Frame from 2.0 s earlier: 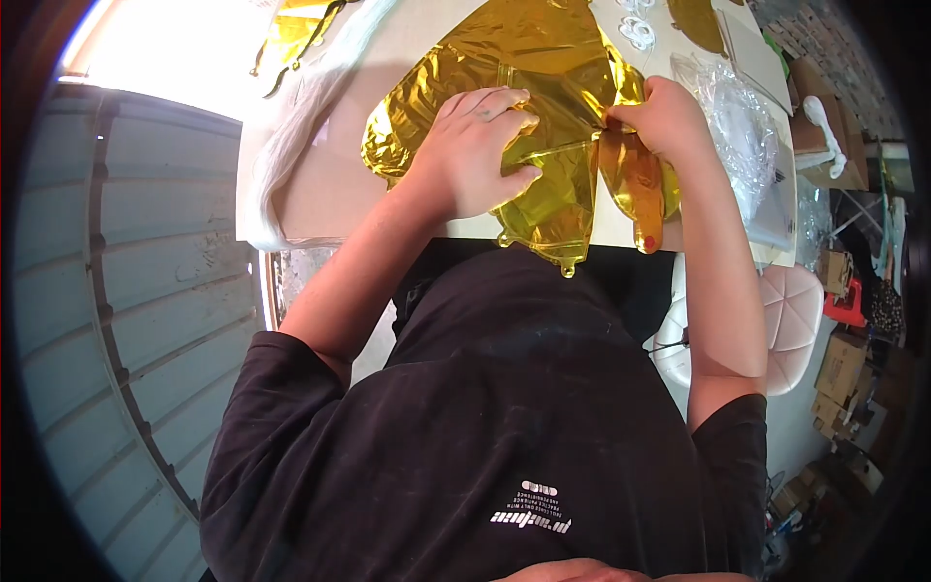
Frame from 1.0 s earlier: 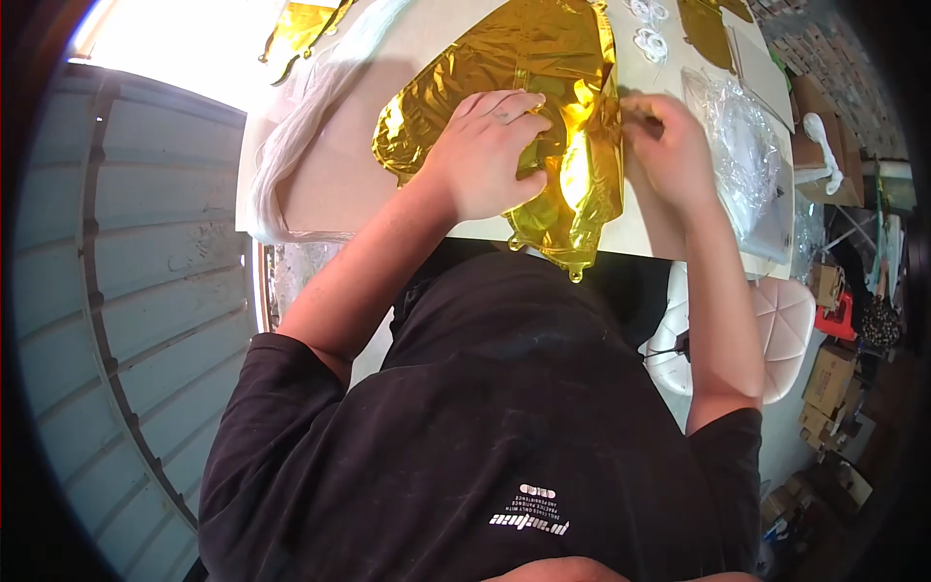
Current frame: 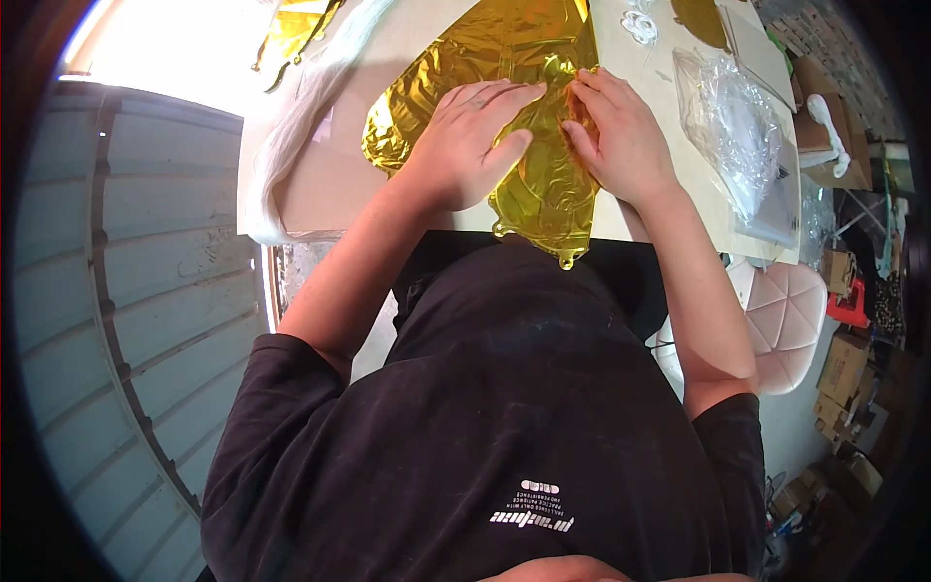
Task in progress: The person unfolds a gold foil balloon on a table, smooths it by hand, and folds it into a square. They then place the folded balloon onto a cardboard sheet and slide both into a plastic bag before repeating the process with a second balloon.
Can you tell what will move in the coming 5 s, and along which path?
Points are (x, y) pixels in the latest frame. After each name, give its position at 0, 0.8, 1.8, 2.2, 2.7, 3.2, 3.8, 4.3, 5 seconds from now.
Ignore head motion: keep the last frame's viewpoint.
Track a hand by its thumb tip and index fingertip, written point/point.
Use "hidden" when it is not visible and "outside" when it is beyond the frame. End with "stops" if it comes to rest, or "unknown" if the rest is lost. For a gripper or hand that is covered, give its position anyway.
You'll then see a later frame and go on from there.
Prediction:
gold foil balloon: (544, 111) (547, 110) (534, 95) (540, 98) (559, 106) (564, 96) (558, 94) (546, 109) (557, 114)
left hand: (521, 151)/(533, 96) (530, 162)/(536, 115) (407, 102)/(383, 101) (484, 72)/(466, 46) (565, 87)/(573, 71) (560, 141)/(563, 106) (560, 143)/(559, 103) (497, 80)/(523, 58) (524, 119)/(541, 95)
right hand: (575, 121)/(578, 85) (595, 109)/(588, 88) (595, 109)/(590, 90) (594, 109)/(589, 90) (597, 115)/(592, 88) (605, 81)/(597, 56) (601, 65)/(598, 47) (590, 130)/(588, 110) (618, 151)/(619, 138)

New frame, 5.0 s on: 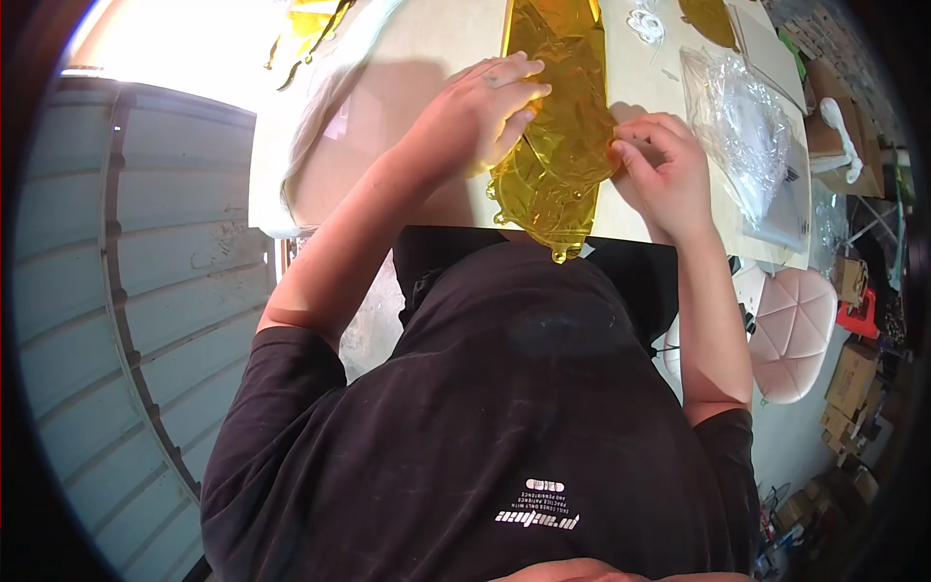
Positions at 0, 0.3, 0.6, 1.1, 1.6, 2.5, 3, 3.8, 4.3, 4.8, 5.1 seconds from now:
gold foil balloon: (560, 112) (551, 114) (551, 113) (545, 112) (550, 128) stops
left hand: (527, 117)/(544, 94) (508, 102)/(513, 77) (508, 110)/(503, 90) (512, 118)/(504, 94) (547, 93)/(574, 77) (589, 76)/(594, 70) (602, 98)/(626, 75) (616, 91)/(612, 70) (618, 86)/(618, 72) (613, 77)/(628, 65) (577, 87)/(606, 74)
right hand: (622, 150)/(622, 137) (611, 164)/(610, 152) (591, 144)/(619, 145) (571, 141)/(589, 137) (594, 144)/(612, 142) (599, 131)/(617, 120) (616, 123)/(619, 104) (612, 123)/(614, 111) (560, 119)/(589, 125) (578, 114)/(582, 113) (582, 120)/(586, 117)

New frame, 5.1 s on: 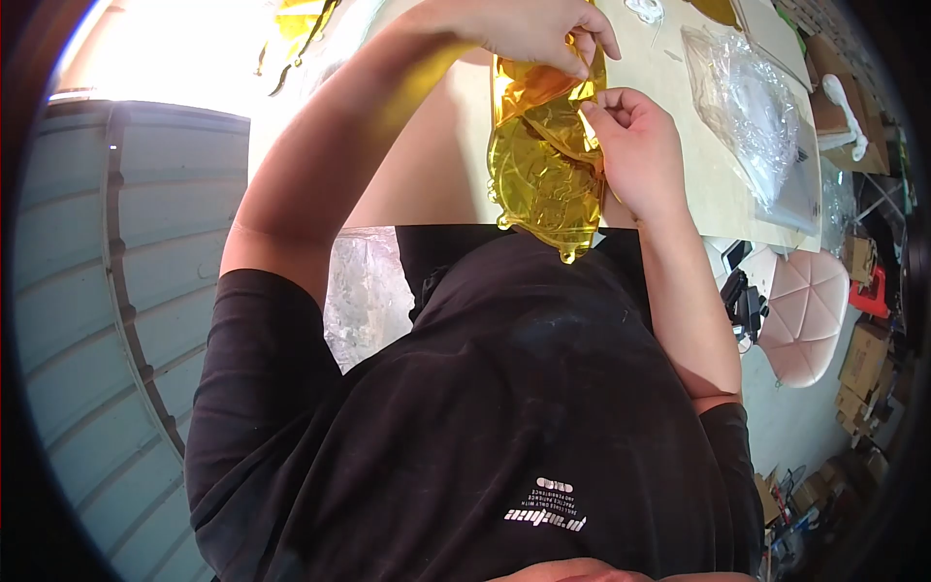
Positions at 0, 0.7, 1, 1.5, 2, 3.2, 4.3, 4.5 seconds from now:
gold foil balloon: (547, 113) (553, 160) (557, 159) (573, 56) (561, 57) (577, 132) (579, 151) (577, 152)
grey cardboard sheet: (774, 38) (774, 38) (774, 38) (774, 38) (771, 26) (562, 58) (528, 41) (526, 40)
left hand: (578, 72)/(607, 57) (575, 107)/(603, 71) (566, 122)/(590, 87) (582, 135)/(592, 94) (583, 143)/(592, 102) (573, 144)/(574, 117) (564, 159)/(584, 130) (561, 137)/(582, 105)
right hand: (585, 106)/(589, 103) (585, 128)/(603, 130) (595, 145)/(604, 140) (602, 158)/(604, 150) (801, 53)/(798, 32) (608, 98)/(581, 77) (573, 72)/(544, 57) (569, 72)/(544, 54)

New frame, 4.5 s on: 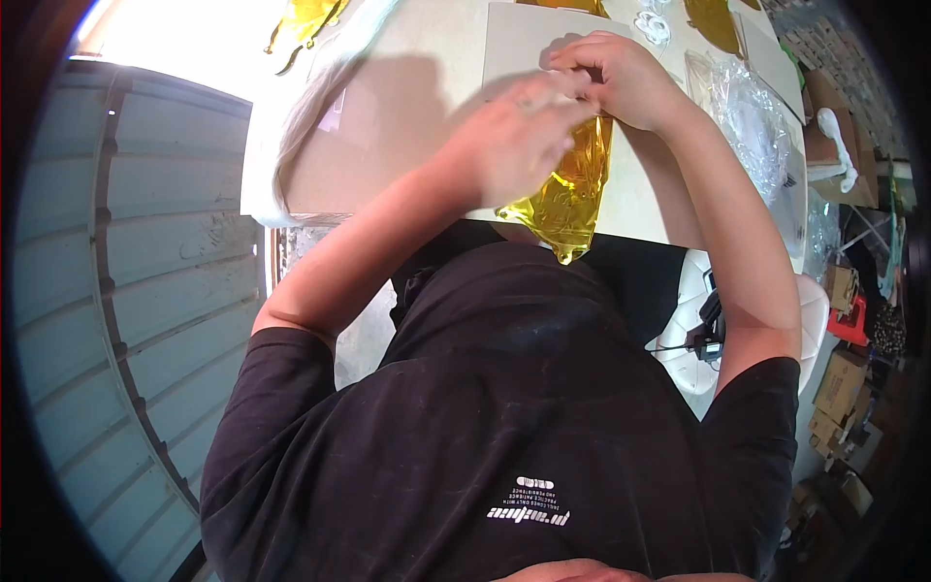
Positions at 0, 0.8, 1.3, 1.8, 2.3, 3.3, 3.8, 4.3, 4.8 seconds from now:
gold foil balloon: (579, 157) (555, 159) (548, 161) (544, 161) (569, 81) (563, 54) (572, 39) (566, 32) (559, 25)
grey cardboard sheet: (538, 48) (571, 59) (568, 59) (566, 64) (561, 28) (519, 36) (499, 41) outside (613, 11)
left hand: (564, 141)/(588, 113) (531, 82)/(549, 78) (525, 75)/(546, 76) (524, 75)/(545, 77) (512, 90)/(534, 79) (525, 52)/(513, 23) (592, 130)/(600, 67) unknown
right hand: (576, 83)/(554, 62) (629, 157)/(615, 140) (604, 200)/(585, 163) (597, 234)/(566, 188) (623, 79)/(607, 68) (592, 82)/(617, 10) (604, 63)/(620, 23) (634, 91)/(619, 33) (669, 33)/(640, 15)

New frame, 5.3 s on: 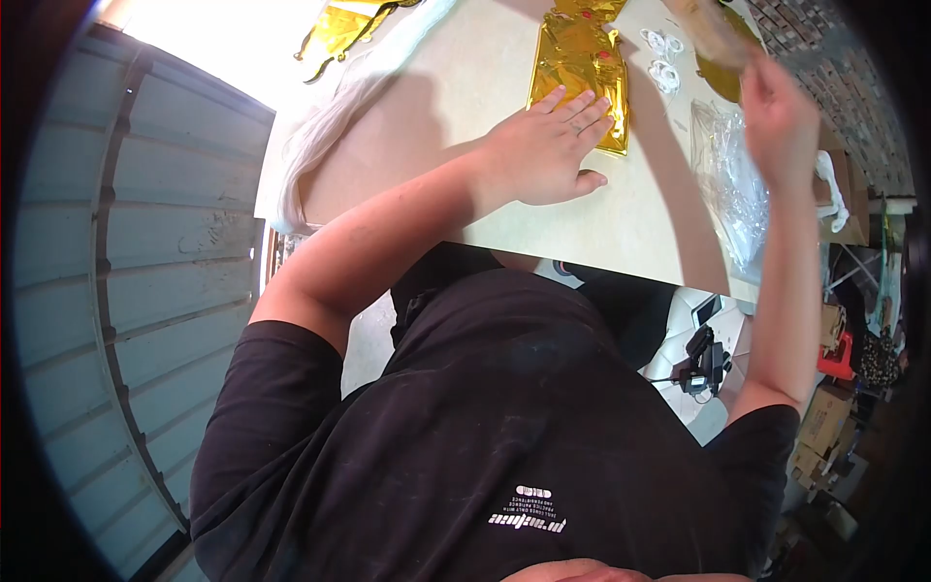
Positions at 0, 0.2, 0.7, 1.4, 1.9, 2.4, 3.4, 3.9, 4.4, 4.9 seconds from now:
gold foil balloon: (581, 63) (580, 59) (584, 70) (590, 59) (586, 55) (581, 46) (577, 46) (576, 42) (586, 41) (570, 99)
grey cardboard sheet: (713, 29) (581, 106) (625, 86) (606, 135) (589, 128) (591, 124) (587, 116) (585, 120) (590, 131) (596, 163)
right hand: (752, 75)/(743, 44) (680, 145)/(654, 114) (700, 133)/(681, 99) (648, 195)/(623, 166) (634, 194)/(617, 168) (635, 85)/(640, 71) (589, 39)/(605, 32) (587, 42)/(570, 18) (602, 62)/(602, 52) (612, 116)/(590, 98)

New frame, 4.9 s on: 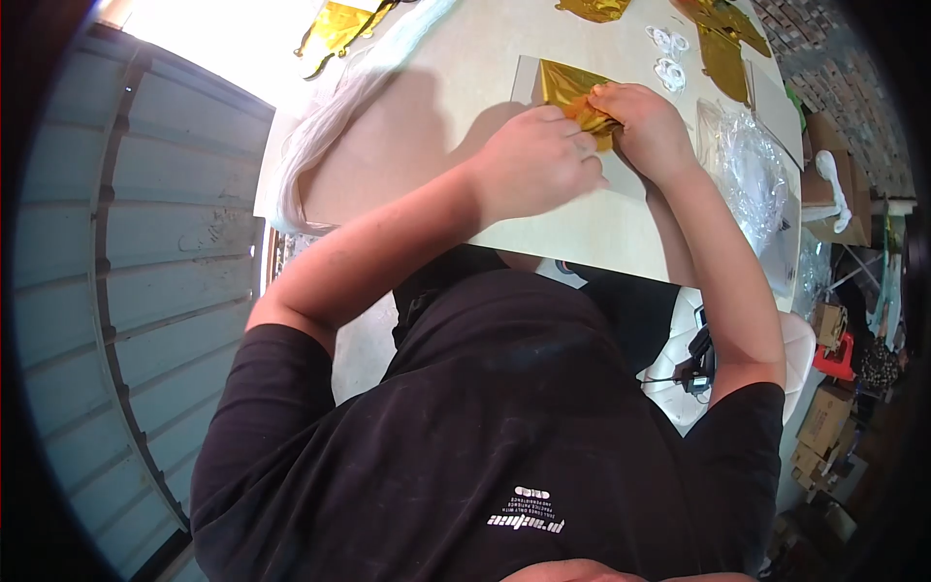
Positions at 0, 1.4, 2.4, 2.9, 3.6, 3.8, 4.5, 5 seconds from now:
gold foil balloon: (576, 96) (596, 118) (580, 114) (586, 108) (584, 87) (586, 89) (586, 87) (585, 97)
grey cardboard sheet: (604, 163) (628, 223) (639, 208) stops
left hand: (585, 176)/(580, 153) (558, 104)/(589, 80) (554, 136)/(579, 88) (541, 93)/(573, 67) (551, 56)/(538, 46) (554, 55)/(542, 41) (543, 51)/(537, 43) (527, 48)/(541, 48)
right hand: (618, 114)/(596, 96) (625, 183)/(631, 159) (599, 144)/(604, 121) (640, 136)/(624, 92) (628, 81)/(625, 67) (619, 79)/(623, 66) (630, 78)/(630, 70) (637, 83)/(629, 74)

